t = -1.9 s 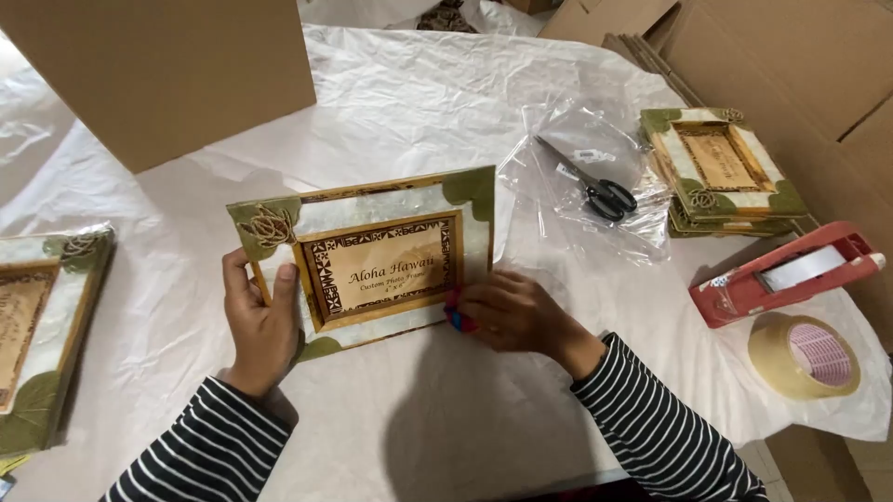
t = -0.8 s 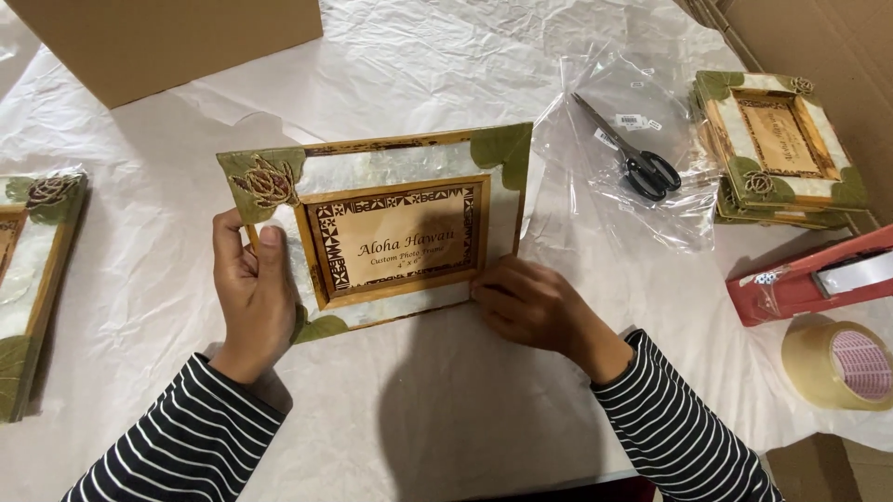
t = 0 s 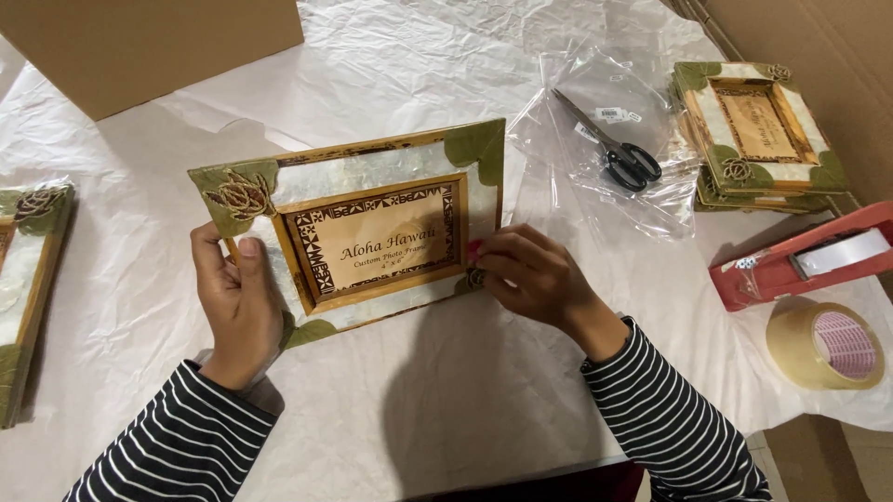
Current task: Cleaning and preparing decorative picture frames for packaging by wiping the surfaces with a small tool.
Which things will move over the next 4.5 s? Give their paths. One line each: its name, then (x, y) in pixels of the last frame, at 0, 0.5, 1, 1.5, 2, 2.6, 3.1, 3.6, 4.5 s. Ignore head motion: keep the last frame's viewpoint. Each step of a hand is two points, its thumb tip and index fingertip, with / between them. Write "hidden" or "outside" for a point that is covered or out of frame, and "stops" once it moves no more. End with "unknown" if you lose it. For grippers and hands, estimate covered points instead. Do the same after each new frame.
small multicolored wiping cloth: (479, 252) (493, 262) (532, 232) (523, 249) (502, 273) (493, 248) (488, 280) (499, 268) (490, 272)
right hand: (488, 256)/(482, 268) (500, 257)/(493, 272) (515, 228)/(520, 229) (502, 245)/(508, 247) (482, 271)/(491, 271) (493, 260)/(493, 251) (473, 277)/(475, 270) (497, 259)/(494, 259) (477, 269)/(478, 264)

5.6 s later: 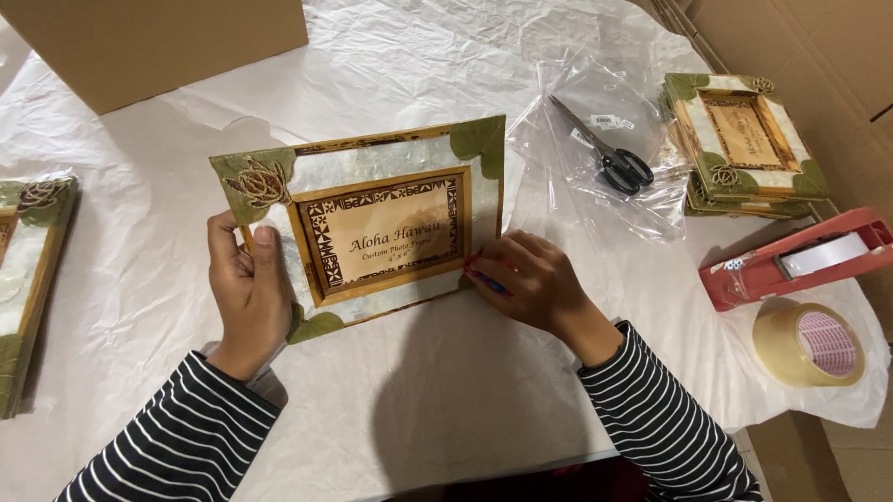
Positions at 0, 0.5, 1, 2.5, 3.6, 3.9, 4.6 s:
small multicolored wiping cloth: (483, 273) (484, 277) (484, 276) (514, 258) (493, 279) (495, 275) (504, 268)
right hand: (468, 274)/(476, 270) (470, 274)/(474, 270) (469, 271)/(477, 269) (495, 241)/(506, 238) (473, 280)/(479, 278) (475, 276)/(482, 272) (489, 261)/(495, 256)

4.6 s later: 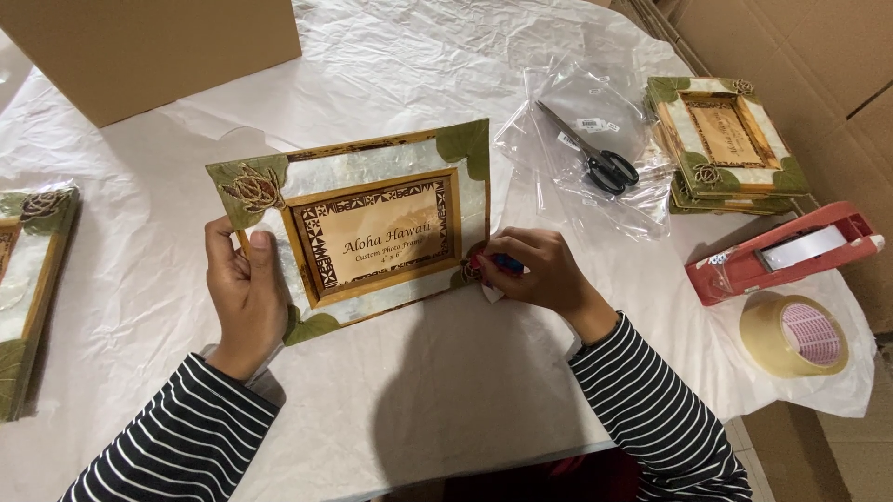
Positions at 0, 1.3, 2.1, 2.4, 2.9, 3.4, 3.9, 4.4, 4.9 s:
small multicolored wiping cloth: (494, 266) (488, 274) (489, 274) (491, 273) (504, 269) (511, 267) stops
right hand: (479, 260)/(485, 255) (465, 276)/(464, 263) (466, 284)/(462, 262) (466, 282)/(466, 262) (479, 282)/(479, 260) (497, 282)/(494, 272) (498, 272)/(494, 269) (482, 287)/(494, 276) (480, 279)/(497, 275)

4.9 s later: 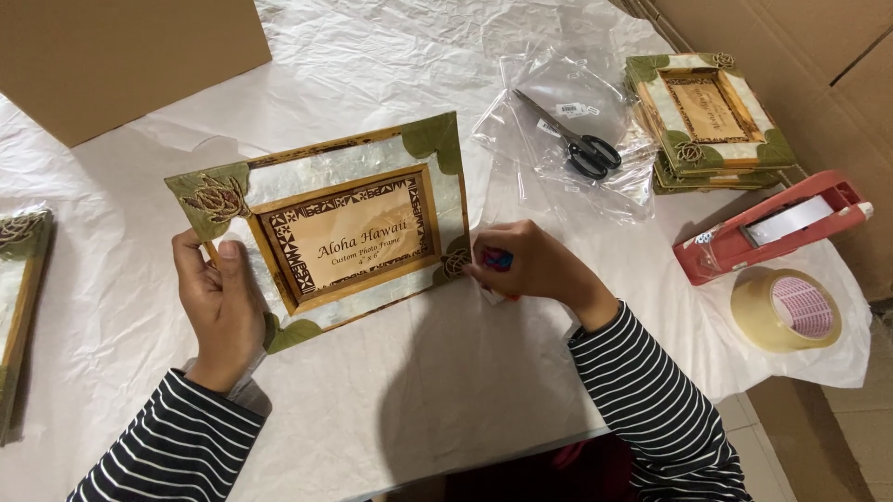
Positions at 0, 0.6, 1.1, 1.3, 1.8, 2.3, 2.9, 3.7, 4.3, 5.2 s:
Aloha Hawaii picture frame with green corners: (343, 234) (346, 237) (360, 247) stops
small multicolored wiping cloth: (494, 264) (490, 257) (498, 245) (495, 222) (459, 247) (461, 263) (447, 252) (451, 253) (498, 234) (492, 236)
left hand: (217, 241)/(224, 225) (223, 241)/(223, 223) (247, 253)/(239, 238) (256, 256)/(245, 238) (247, 254)/(239, 230) (247, 254)/(235, 230) (245, 256)/(236, 232) (247, 256)/(238, 233) (245, 256)/(237, 230) (249, 259)/(241, 239)
right hand: (462, 274)/(479, 269) (452, 259)/(479, 257) (464, 248)/(480, 238) (481, 230)/(488, 216) (464, 251)/(447, 246) (453, 267)/(449, 267) (441, 271)/(431, 250) (450, 273)/(448, 258) (469, 235)/(485, 211) (470, 244)/(498, 201)

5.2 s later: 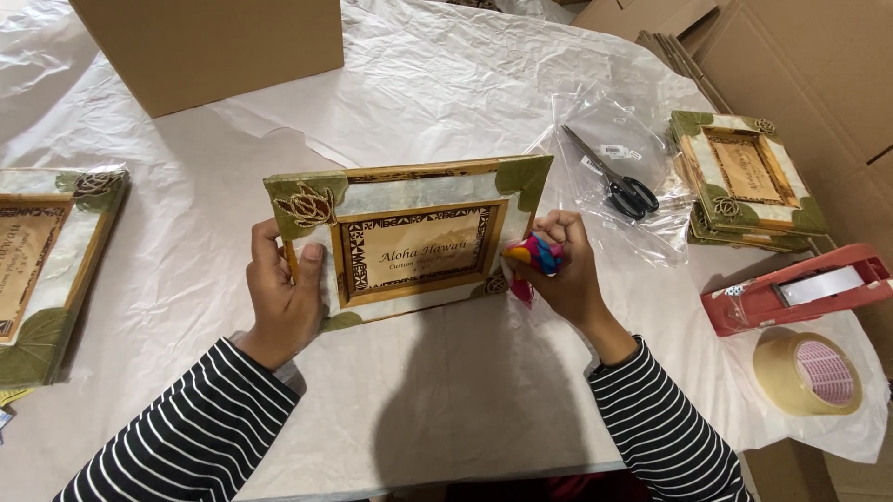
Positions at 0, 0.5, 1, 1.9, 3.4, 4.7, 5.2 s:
small multicolored wiping cloth: (532, 259) (525, 265) (559, 253) (555, 247) (532, 267) (540, 269) (548, 247)
right hand: (509, 263)/(543, 227) (491, 270)/(497, 265) (546, 233)/(540, 230) (532, 247)/(553, 241) (522, 265)/(530, 262) (529, 258)/(537, 255) (547, 238)/(554, 233)

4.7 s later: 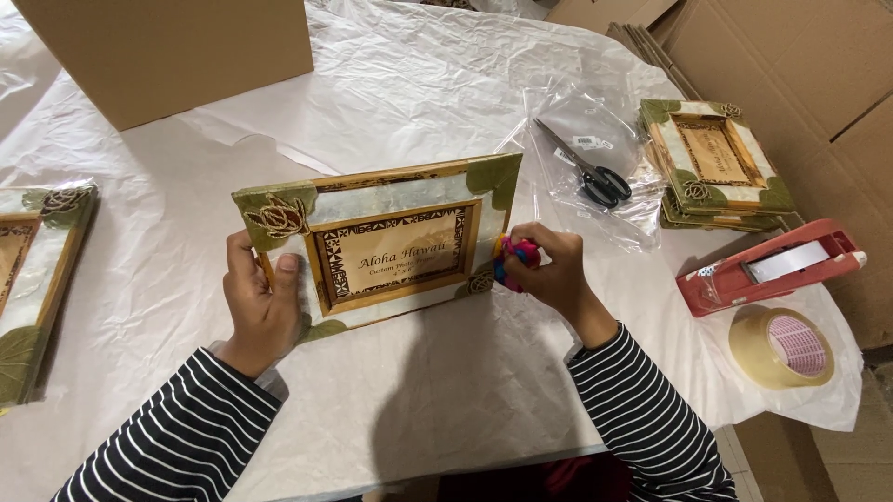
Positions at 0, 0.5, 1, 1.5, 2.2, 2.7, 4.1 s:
Aloha Hawaii picture frame with green corners: (395, 252) (395, 254) (392, 252) (388, 249) (386, 246) (387, 250) (406, 268)
small multicolored wiping cloth: (515, 259) (522, 237) (516, 246) (513, 262) (513, 264) (513, 243) (536, 257)
left hand: (286, 253)/(281, 235) (286, 256)/(279, 238) (285, 251)/(279, 234) (281, 249)/(279, 228) (278, 245)/(276, 225) (279, 248)/(275, 229) (300, 291)/(277, 267)
right hand: (504, 249)/(512, 246) (521, 229)/(527, 223) (510, 232)/(514, 226) (502, 252)/(500, 246) (496, 259)/(500, 249) (505, 231)/(509, 225) (532, 248)/(553, 240)

